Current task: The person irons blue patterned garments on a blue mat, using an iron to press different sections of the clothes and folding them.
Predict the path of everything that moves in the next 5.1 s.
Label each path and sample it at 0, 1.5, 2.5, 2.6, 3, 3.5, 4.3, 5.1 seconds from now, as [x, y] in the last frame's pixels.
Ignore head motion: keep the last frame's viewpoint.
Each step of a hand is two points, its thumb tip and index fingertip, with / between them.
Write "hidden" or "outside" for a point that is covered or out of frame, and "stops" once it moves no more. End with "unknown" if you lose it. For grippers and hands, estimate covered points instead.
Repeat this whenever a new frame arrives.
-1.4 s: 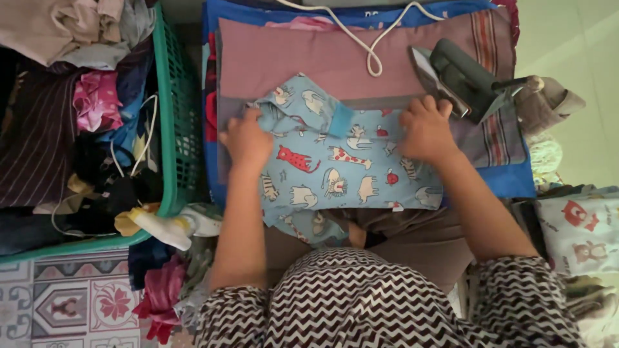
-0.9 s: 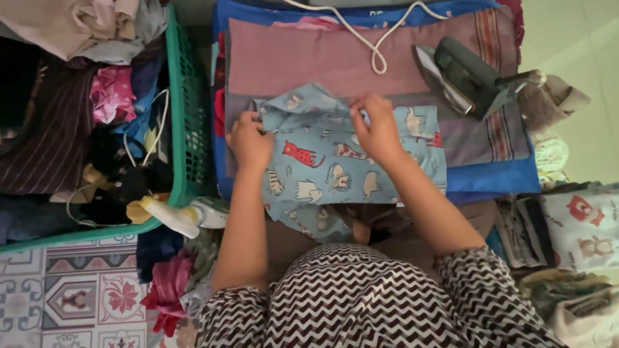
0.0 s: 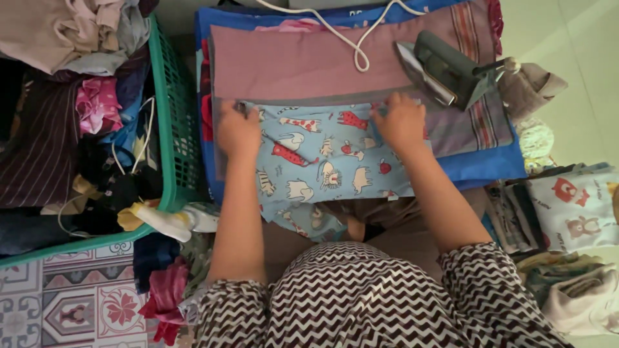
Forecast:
light blue animal-print child's shirt: [334, 155] [334, 158] [316, 113] [316, 109] [315, 106] [311, 109] [309, 112] [303, 87]
dark gray electric iron with white cord: [448, 72] [448, 72] [448, 72] [448, 72] [449, 64] [417, 118] [378, 140] [290, 126]
left hand: [254, 111]/[233, 101] [259, 118]/[260, 111] [255, 130]/[221, 116] [260, 141]/[228, 126] [252, 130]/[216, 118] [243, 127]/[215, 115] [240, 130]/[213, 118] [242, 155]/[214, 144]
right hand: [376, 113]/[388, 105] [375, 129]/[380, 114] [403, 119]/[419, 104] [405, 126]/[421, 115] [412, 51]/[438, 29] [386, 102]/[414, 98] [355, 142]/[368, 118] [265, 127]/[287, 110]

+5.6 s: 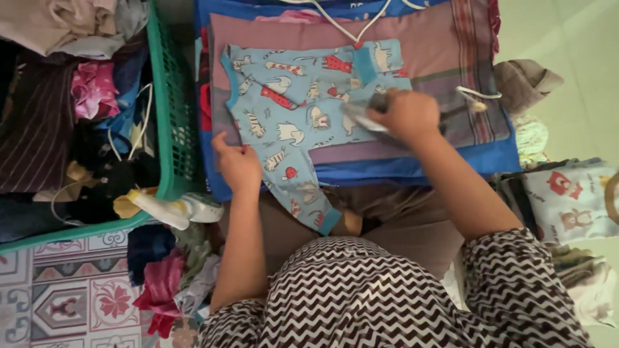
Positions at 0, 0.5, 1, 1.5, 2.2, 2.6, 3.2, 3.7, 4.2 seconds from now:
light blue animal-print child's shirt: [315, 106] [315, 106] [316, 112] [318, 106] [320, 107] [322, 111] [321, 136] [321, 120] [321, 122]
dark gray electric iron with white cord: [395, 116] [430, 114] [454, 97] [458, 94] [444, 42] [441, 47] stops
left hand: [247, 142]/[220, 128] [248, 150]/[224, 138] [261, 156]/[253, 147] [260, 155]/[265, 149] [265, 162]/[266, 155] [271, 180]/[279, 176] [245, 203]/[256, 195] [243, 131]/[234, 124] [239, 135]/[225, 127]
right hand: [370, 111]/[394, 103] [400, 101]/[426, 97] [436, 68]/[469, 57] [442, 67]/[462, 53] [423, 26]/[443, 4] [395, 135]/[392, 118] [422, 162]/[421, 158] [407, 118]/[419, 112] [399, 127]/[410, 120]

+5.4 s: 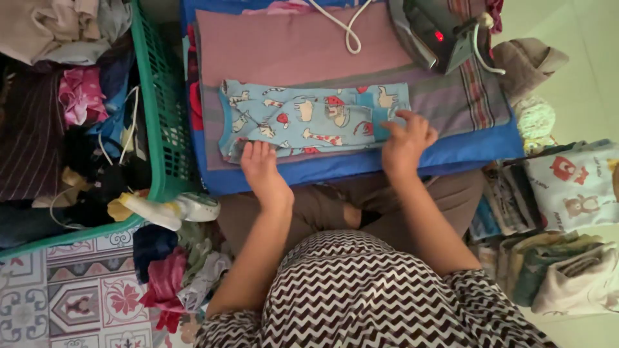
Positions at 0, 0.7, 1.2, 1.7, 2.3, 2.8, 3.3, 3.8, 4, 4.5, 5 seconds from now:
light blue animal-print child's shirt: [315, 120] [318, 121] [319, 127] [318, 125] [323, 126] [299, 112] [316, 125] [325, 117] [319, 118] [330, 121] [313, 127]
dark gray electric iron with white cord: [435, 35] [435, 35] [435, 35] [435, 35] [434, 48] [324, 125] [367, 99] [438, 47] [430, 55] stops
left hand: [270, 150]/[250, 138] [270, 144]/[255, 127] [230, 97]/[203, 80] [233, 106]/[236, 89] [259, 148]/[254, 133] [270, 137]/[267, 142] [276, 140]/[267, 134] [279, 137]/[269, 129] [286, 135]/[277, 124] [376, 161]/[353, 114] [362, 172]/[353, 151]
right hand: [387, 135]/[379, 125] [390, 98]/[396, 88] [388, 94]/[389, 92] [372, 97]/[372, 90] [411, 28]/[440, 18] [299, 128]/[326, 109] [344, 95]/[372, 79] [399, 45]/[424, 20] [379, 107]/[415, 91] [398, 123]/[425, 95] [276, 133]/[295, 92]

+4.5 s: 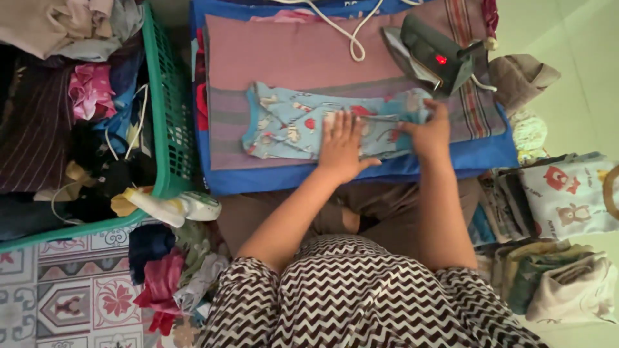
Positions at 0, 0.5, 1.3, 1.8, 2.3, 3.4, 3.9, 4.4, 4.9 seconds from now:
light blue animal-print child's shirt: [334, 124] [318, 128] [306, 130] [316, 131] [318, 130] [323, 130] [315, 142] [324, 127] [325, 131]
dark gray electric iron with white cord: [432, 56] [432, 56] [432, 56] [432, 56] [432, 56] [425, 63] [334, 117] [365, 149] [418, 86]
left hand: [377, 162]/[356, 118] [363, 172]/[355, 153] [338, 165]/[323, 150] [317, 135]/[295, 105] [322, 140]/[301, 110] [288, 148]/[267, 135] [286, 151]/[272, 142] stops
right hand: [398, 127]/[423, 102] [283, 131]/[303, 94] [312, 146]/[322, 113] [327, 146]/[350, 119] [346, 140]/[343, 110] [399, 57]/[423, 46] [304, 121]/[328, 105] [338, 144]/[364, 132] [379, 80]/[400, 60]

